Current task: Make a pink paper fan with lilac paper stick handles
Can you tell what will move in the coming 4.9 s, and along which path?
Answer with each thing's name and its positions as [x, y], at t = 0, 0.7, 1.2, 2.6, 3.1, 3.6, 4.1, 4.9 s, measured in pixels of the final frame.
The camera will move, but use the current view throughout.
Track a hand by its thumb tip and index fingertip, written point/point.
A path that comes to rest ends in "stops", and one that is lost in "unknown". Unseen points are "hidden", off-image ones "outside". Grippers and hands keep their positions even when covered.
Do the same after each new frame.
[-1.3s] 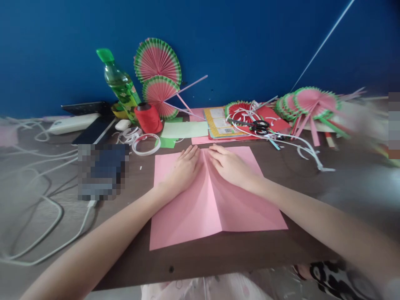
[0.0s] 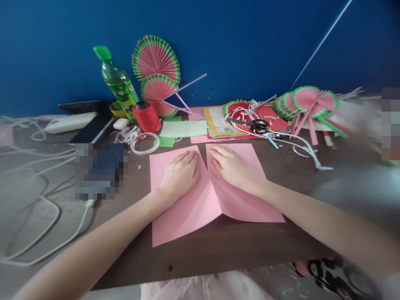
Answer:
pink paper half-sheet: [182, 195] [181, 192] [175, 196] [172, 196] [175, 203] [206, 188] [213, 183] [210, 184]
pink paper half-sheet: [242, 183] [239, 183] [245, 186] [256, 185] [253, 164] [229, 125] stops
left hand: [194, 166]/[198, 155] [200, 174]/[197, 154] [194, 178]/[193, 156] [196, 185]/[201, 168] [190, 175]/[185, 160] [191, 179]/[189, 162] stops
right hand: [214, 159]/[207, 149] [210, 166]/[208, 149] [213, 170]/[209, 151] [221, 172]/[214, 151] [243, 128]/[237, 130] [235, 101]/[239, 101] [201, 155]/[192, 150] [164, 146]/[166, 148]

